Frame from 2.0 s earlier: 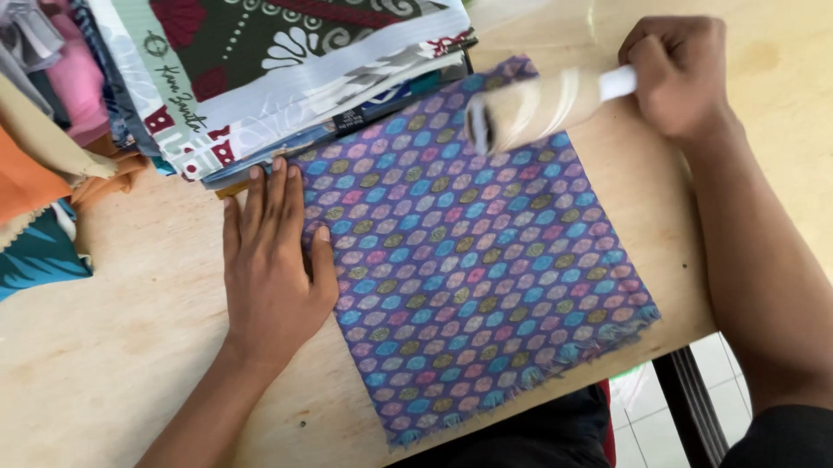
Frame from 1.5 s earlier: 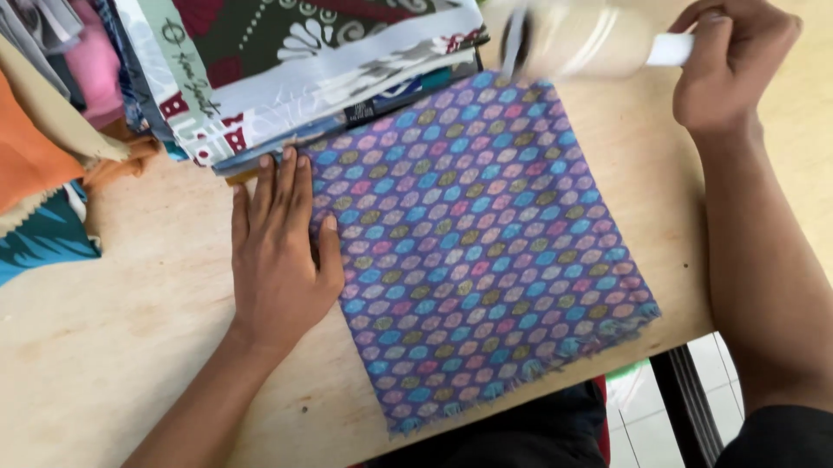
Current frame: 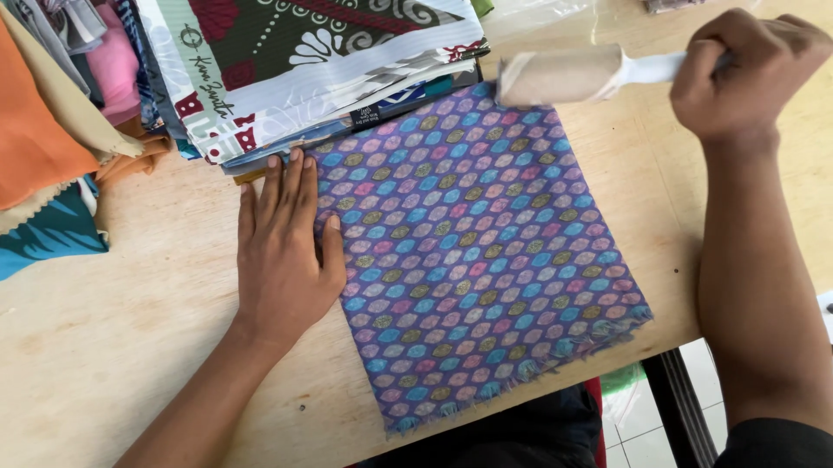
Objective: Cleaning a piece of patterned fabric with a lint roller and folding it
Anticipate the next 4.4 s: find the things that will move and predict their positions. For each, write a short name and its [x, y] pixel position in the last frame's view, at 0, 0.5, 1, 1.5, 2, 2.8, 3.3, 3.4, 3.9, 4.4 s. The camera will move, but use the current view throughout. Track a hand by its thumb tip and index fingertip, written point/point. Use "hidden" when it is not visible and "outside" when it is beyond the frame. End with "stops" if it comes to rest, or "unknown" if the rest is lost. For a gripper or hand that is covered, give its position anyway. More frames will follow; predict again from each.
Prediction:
lint roller with white handle: [573, 74] [563, 49] [428, 143] [567, 58] [431, 144] [531, 93] [565, 70] [572, 67] [540, 114] [595, 52]
right hand: [721, 46]/[705, 64] [706, 36]/[693, 59] [551, 96]/[554, 88] [706, 23]/[694, 30] [545, 104]/[540, 107] [630, 48]/[627, 68] [670, 31]/[660, 51] [682, 26]/[666, 46] [654, 42]/[664, 93] [714, 24]/[724, 74]

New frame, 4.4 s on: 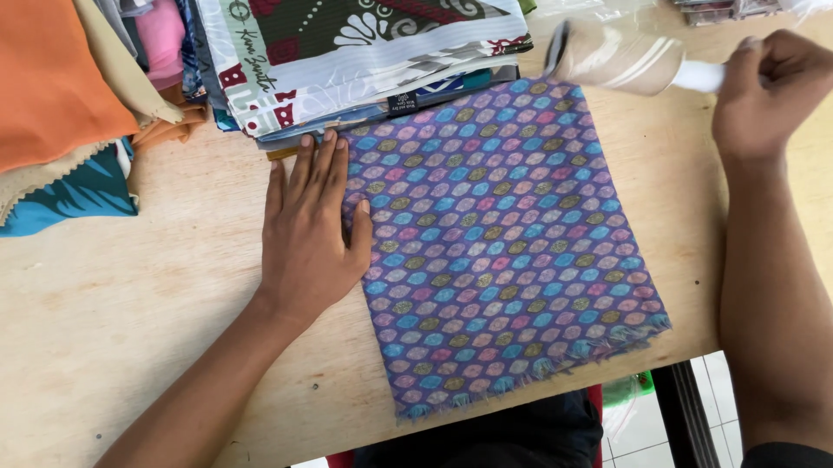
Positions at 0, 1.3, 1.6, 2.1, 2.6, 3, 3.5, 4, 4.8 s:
lint roller with white handle: [627, 62] [612, 61] [529, 128] [582, 85] [490, 108] [528, 99] [595, 75] [628, 57] [609, 77]
right hand: [750, 43]/[755, 93] [747, 35]/[726, 80] [654, 68]/[635, 102] [692, 41]/[699, 86] [603, 88]/[604, 109] [638, 62]/[637, 93] [723, 40]/[730, 94] [778, 32]/[766, 78] [739, 41]/[717, 84]

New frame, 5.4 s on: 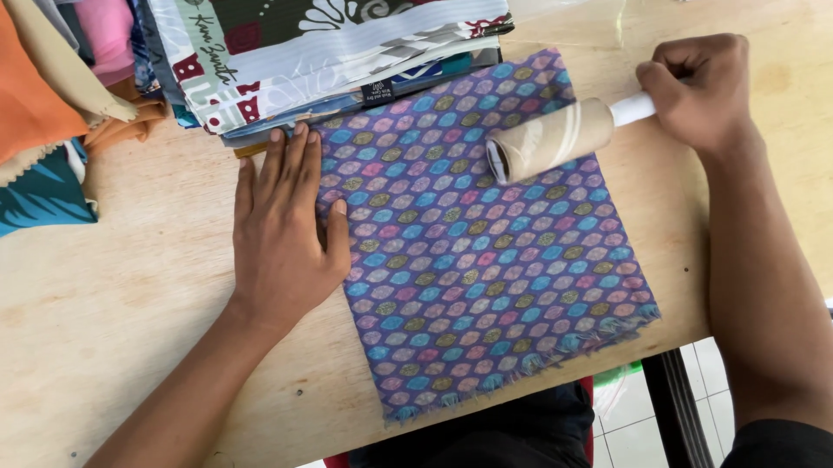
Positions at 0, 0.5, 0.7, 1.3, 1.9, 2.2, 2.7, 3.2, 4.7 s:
lint roller with white handle: [564, 137] [545, 187] [572, 186] [558, 158] [541, 139] [550, 224] [501, 237] [468, 222] [521, 318]
right hand: [648, 69]/[674, 104] [604, 97]/[639, 131] [627, 83]/[650, 123] [638, 82]/[651, 117] [649, 55]/[644, 102] [629, 87]/[622, 123] [592, 117]/[598, 167] [567, 133]/[571, 166] [548, 168]/[565, 197]

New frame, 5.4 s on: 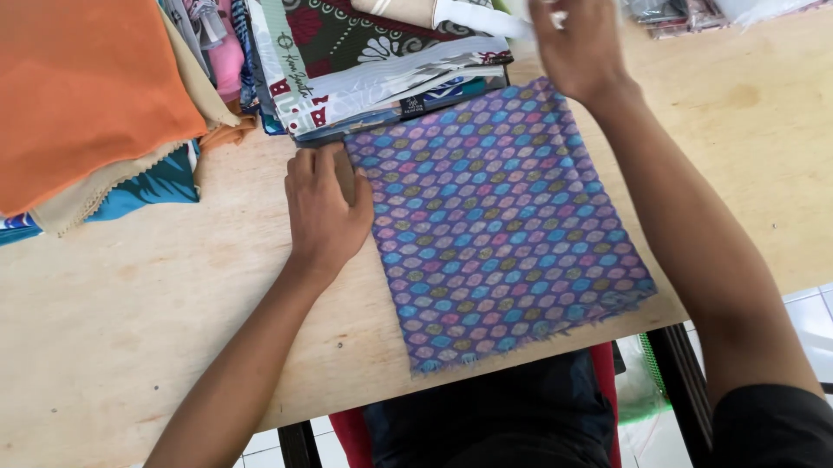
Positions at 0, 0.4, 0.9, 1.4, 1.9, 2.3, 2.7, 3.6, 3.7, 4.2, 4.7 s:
purple patterned fabric: [492, 227] [494, 225] [496, 218] [507, 221] [500, 214] [535, 159] [535, 223] [510, 249] [509, 218] [497, 192] [492, 191]
left hand: [359, 173]/[343, 150] [378, 161]/[355, 145] [381, 156]/[360, 115] [356, 155]/[367, 151] [366, 144]/[344, 120] [312, 75]/[257, 121] [251, 358]/[308, 239] [414, 309]/[420, 289] [398, 227]/[396, 209] [385, 175]/[373, 148] [488, 213]/[474, 149]
right hand: [533, 2]/outside [534, 113]/[558, 90] [543, 116]/[546, 87] [598, 111]/[600, 111] [581, 98]/[577, 53] unknown

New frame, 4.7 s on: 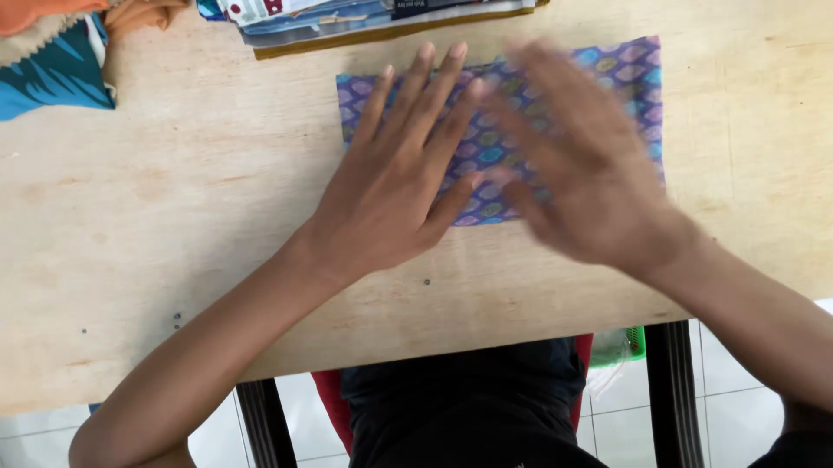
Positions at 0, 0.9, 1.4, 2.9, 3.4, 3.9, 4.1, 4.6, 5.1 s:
purple patterned fabric: [501, 134] [501, 134] [501, 134] [452, 45] [495, 147] [499, 157] stops
lint roller with white handle: hidden hidden hidden hidden hidden outside [554, 15] [630, 35] [518, 174]
left hand: [490, 172]/[485, 78] [429, 146]/[421, 58] [370, 245]/[386, 223] [316, 244]/[332, 215] [421, 272]/[427, 211] [383, 215]/[398, 147] [417, 237]/[375, 132] [425, 248]/[362, 122] [422, 245]/[359, 124]
right hand: [483, 167]/[482, 88] [544, 99]/[580, 17] [547, 252]/[527, 208] [680, 7]/outside [647, 28]/outside outside [585, 103]/[612, 75] [646, 106]/[673, 79] [565, 252]/[584, 241]

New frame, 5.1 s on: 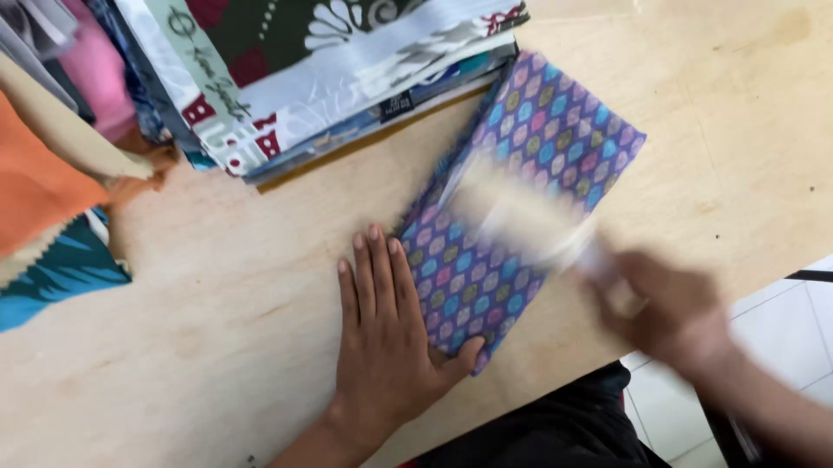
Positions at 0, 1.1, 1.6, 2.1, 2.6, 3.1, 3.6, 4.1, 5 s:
lint roller with white handle: [531, 221] [507, 238] [649, 51] [727, 79] [538, 259] [519, 269] [425, 389] [529, 229] outside
left hand: [485, 335]/[395, 242] [477, 331]/[390, 239] [482, 321]/[394, 234] [484, 327]/[401, 234] [596, 112]/[589, 89] [627, 145]/[624, 110] [666, 128]/[654, 93] [630, 156]/[619, 130] [598, 167]/[602, 142]
right hand: [597, 285]/[612, 272] [565, 274]/[563, 252] [669, 111]/[684, 150] [729, 149]/[713, 185] [604, 318]/[595, 290] [563, 329]/[581, 322] [532, 388]/[525, 373] [597, 314]/[603, 313] [553, 451]/[554, 433]

